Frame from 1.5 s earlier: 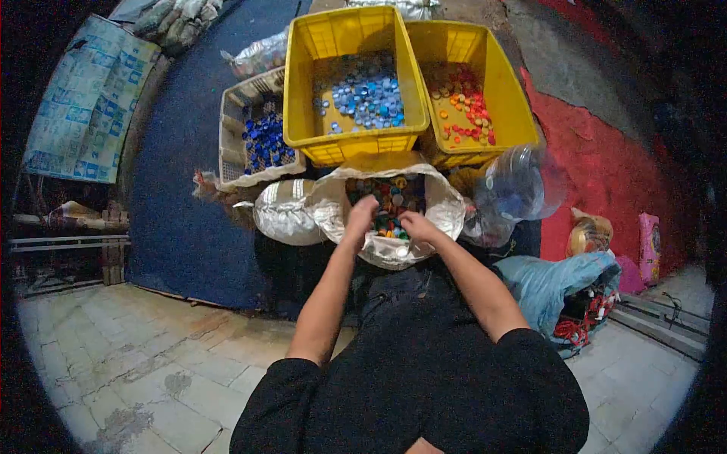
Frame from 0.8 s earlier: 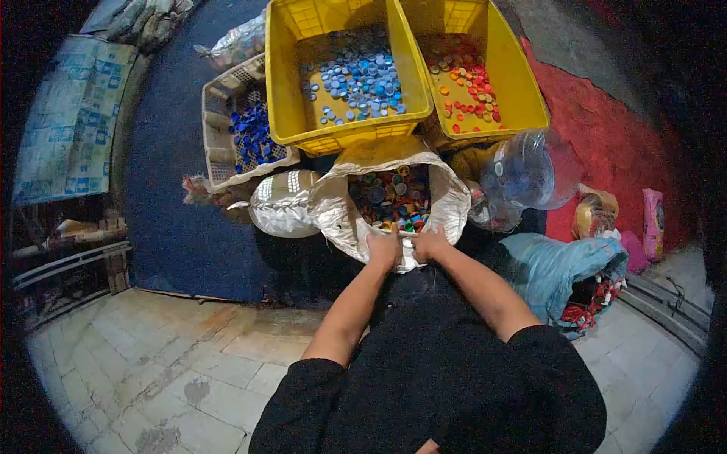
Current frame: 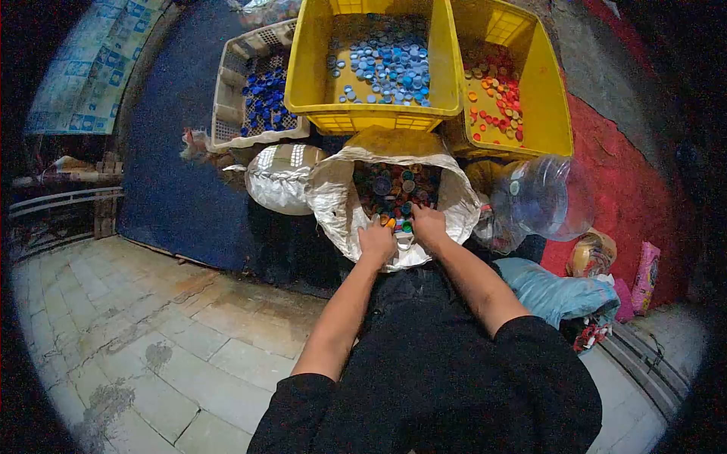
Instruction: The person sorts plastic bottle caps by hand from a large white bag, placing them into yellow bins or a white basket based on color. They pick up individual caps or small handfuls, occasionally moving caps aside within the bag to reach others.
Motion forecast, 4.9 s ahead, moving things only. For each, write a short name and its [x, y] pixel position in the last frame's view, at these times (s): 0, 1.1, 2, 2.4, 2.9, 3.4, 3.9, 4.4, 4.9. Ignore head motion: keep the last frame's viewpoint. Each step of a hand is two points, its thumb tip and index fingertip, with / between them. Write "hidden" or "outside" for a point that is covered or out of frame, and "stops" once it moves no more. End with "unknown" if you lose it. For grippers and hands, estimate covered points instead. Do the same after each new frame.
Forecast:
handful of blue bottle caps: hidden hidden [425, 226] [453, 234] [453, 255] [451, 240] [431, 233] [461, 236] [454, 253]
light blue bottle cap: hidden hidden hidden hidden hidden [397, 200] [412, 223] hidden hidden
left hand: [390, 241]/[385, 234] [400, 226]/[389, 223] [409, 228]/[397, 221] [407, 227]/[400, 217] [406, 227]/[395, 217] [391, 195]/[402, 201] [418, 231]/[409, 205] [414, 215]/[411, 207] [429, 227]/[427, 213]
right hand: [412, 221]/[415, 207] [425, 218]/[417, 221] [429, 218]/[426, 225] [456, 218]/[452, 226] [456, 240]/[455, 245] [453, 216]/[442, 215] [429, 212]/[415, 217] [468, 223]/[455, 220] [463, 241]/[452, 239]

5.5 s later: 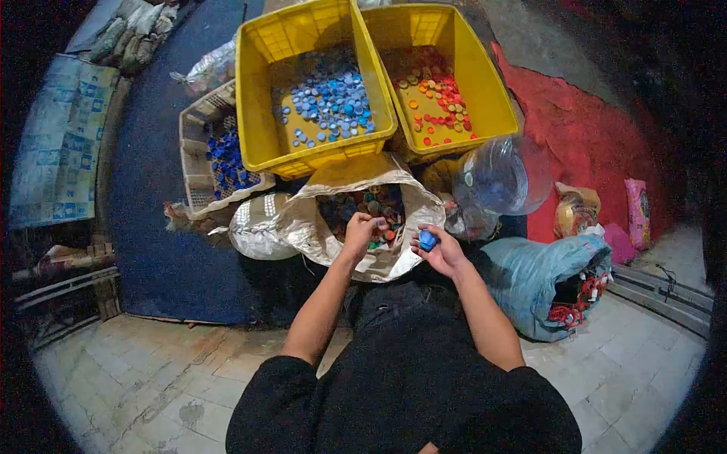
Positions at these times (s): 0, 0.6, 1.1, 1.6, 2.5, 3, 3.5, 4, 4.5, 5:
large white woven bag: [363, 220] [363, 220] [366, 229] [353, 222] [346, 217] [347, 219] [352, 222] [352, 219] [353, 213] [353, 213]
handful of blue bottle caps: [427, 241] [350, 131] hidden hidden hidden hidden hidden hidden hidden hidden
small bunch of blue bottle caps: hidden hidden hidden hidden hidden hidden hidden [355, 218] [372, 216] [370, 226]
left hand: [376, 219]/[375, 216] [278, 174]/[294, 150] [370, 274]/[356, 263] [335, 270]/[335, 271] [333, 270]/[331, 261] [327, 249]/[329, 237] [326, 257]/[323, 257] [330, 249]/[327, 247] [332, 230]/[344, 234] [337, 216]/[334, 209]
right hand: [432, 226]/[421, 226] [391, 138]/[381, 136] [391, 266]/[398, 259] [366, 245]/[369, 243] [367, 230]/[369, 226] [341, 217]/[345, 202] [337, 213]/[341, 209] [351, 230]/[361, 219] [364, 223]/[371, 219] [366, 235]/[374, 225]

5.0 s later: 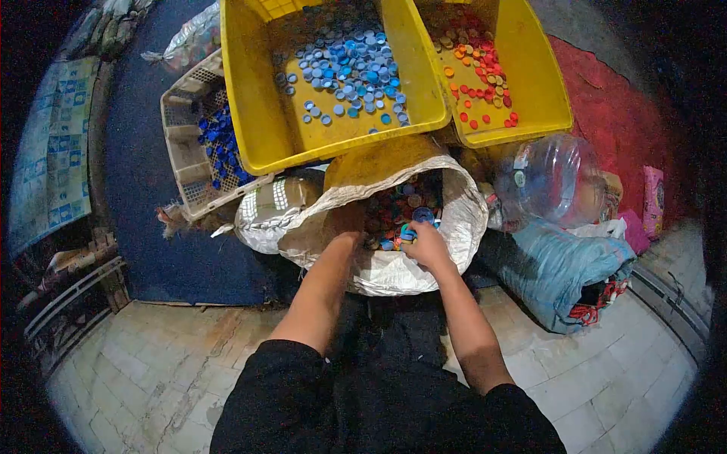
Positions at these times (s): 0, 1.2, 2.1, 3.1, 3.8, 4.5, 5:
small bunch of blue bottle caps: [408, 233] [405, 273] [443, 308] hidden hidden hidden hidden
handful of gold bottle caps: hidden hidden hidden [451, 288] [413, 285] [413, 224] [411, 227]
left hand: [362, 209]/[358, 200] [410, 289]/[392, 279] [429, 316]/[428, 305] [409, 272]/[408, 257] [379, 233]/[377, 228] [393, 231]/[385, 229] [371, 233]/[357, 233]
right hand: [404, 245]/[412, 231] [413, 276]/[407, 253] [445, 325]/[435, 298] [445, 296]/[442, 273] [423, 272]/[415, 270] [411, 219]/[423, 219] [410, 225]/[417, 231]

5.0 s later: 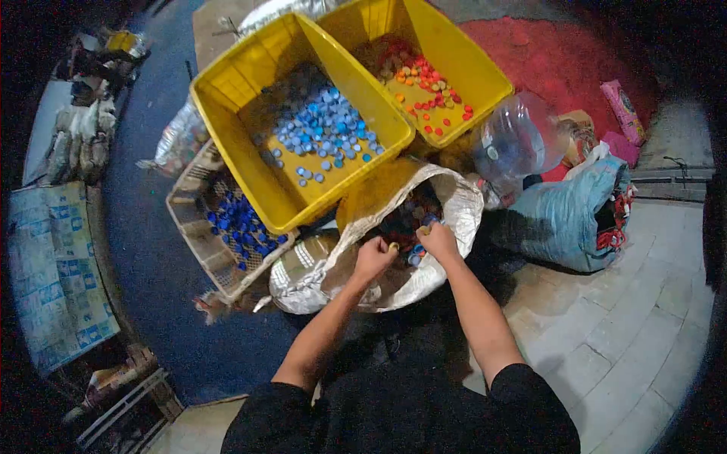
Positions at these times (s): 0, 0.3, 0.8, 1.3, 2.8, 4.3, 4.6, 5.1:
handful of gold bottle caps: [424, 232] [444, 252] [453, 245] hidden hidden hidden hidden hidden
gold bottle caps: [393, 246] [367, 266] [397, 257] hidden hidden hidden hidden hidden
handful of blue bottle caps: hidden hidden hidden hidden hidden [417, 253] [447, 237] [476, 238]
left hand: [393, 248]/[383, 253] [366, 265]/[358, 272] [393, 246]/[400, 240] [445, 89]/[450, 91] [417, 292]/[409, 286] [408, 252]/[402, 254] [399, 249]/[400, 251] [423, 221]/[413, 213]
right hand: [422, 230]/[430, 232] [455, 243]/[439, 239] [459, 227]/[451, 233] [545, 124]/[506, 114] [411, 238]/[412, 239] [406, 244]/[410, 254] [438, 219]/[434, 232] [470, 224]/[463, 223]

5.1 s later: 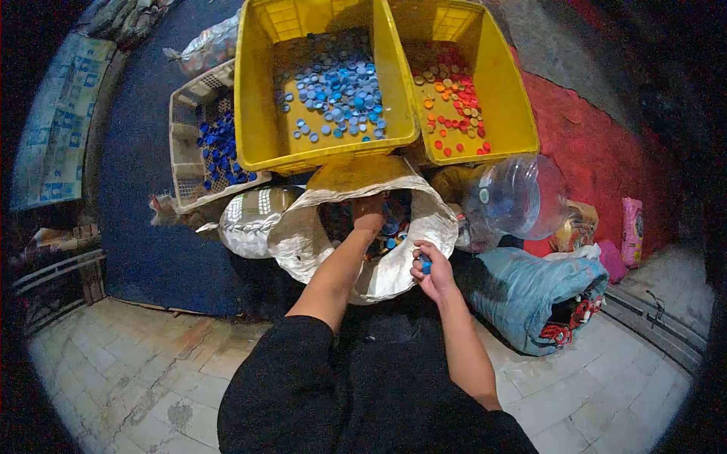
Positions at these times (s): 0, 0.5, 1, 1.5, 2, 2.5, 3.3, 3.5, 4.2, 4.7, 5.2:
handful of blue bottle caps: [424, 264] [426, 267] [373, 150] hidden hidden hidden hidden hidden hidden hidden hidden
handful of blue bottle caps: hidden hidden hidden hidden hidden hidden hidden hidden [397, 239] [392, 247] [377, 250]
left hand: [387, 224]/[381, 212] [360, 220]/[360, 228] [309, 174]/[324, 164] [379, 289]/[368, 270] [364, 289]/[354, 280] [362, 283]/[351, 269] [349, 212]/[345, 197] [342, 225]/[336, 209] [351, 245]/[342, 245] [341, 232]/[340, 219] [322, 244]/[324, 235]
right hand: [424, 248]/[418, 244] [436, 248]/[423, 248] [430, 160]/[399, 146] [398, 279]/[407, 271] [372, 227]/[373, 223] [390, 232]/[390, 229] [373, 227]/[376, 232] [373, 228]/[377, 228] [398, 225]/[395, 237] [388, 234]/[395, 241] [369, 235]/[369, 235]

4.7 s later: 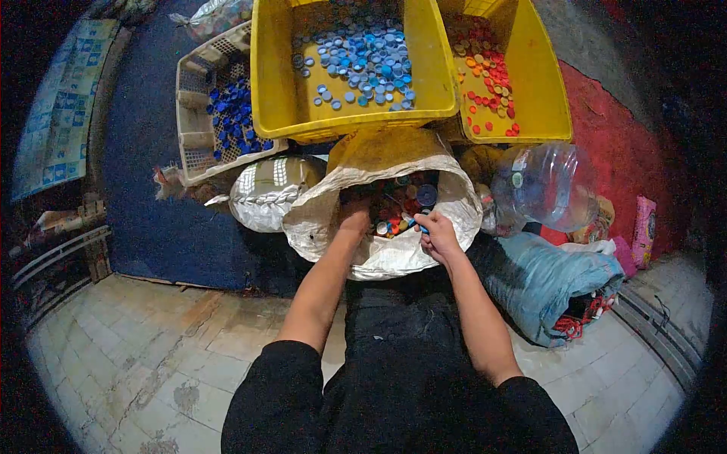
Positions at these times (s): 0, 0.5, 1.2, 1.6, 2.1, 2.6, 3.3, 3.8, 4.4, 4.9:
handful of blue bottle caps: [424, 228] [407, 230] [396, 216] [391, 208] [425, 233] [406, 253] hidden hidden hidden hidden
light blue bottle caps: hidden [346, 220] [338, 245] [351, 224] [366, 201] [358, 240] hidden hidden hidden hidden
left hand: [363, 207]/[362, 193] [346, 221]/[349, 211] [350, 237]/[348, 237] [350, 209]/[346, 203] [363, 204]/[363, 213] [357, 226]/[361, 231] [252, 92]/[275, 81] [313, 247]/[320, 243] [304, 244]/[301, 244] [319, 258]/[326, 243]
right hand: [420, 214]/[427, 222] [399, 214]/[398, 214] [355, 206]/[360, 191] [390, 195]/[386, 204] [429, 214]/[419, 216] [407, 233]/[400, 233] [359, 130]/[379, 114] [371, 266]/[381, 259] [400, 213]/[403, 205] [391, 222]/[396, 222]

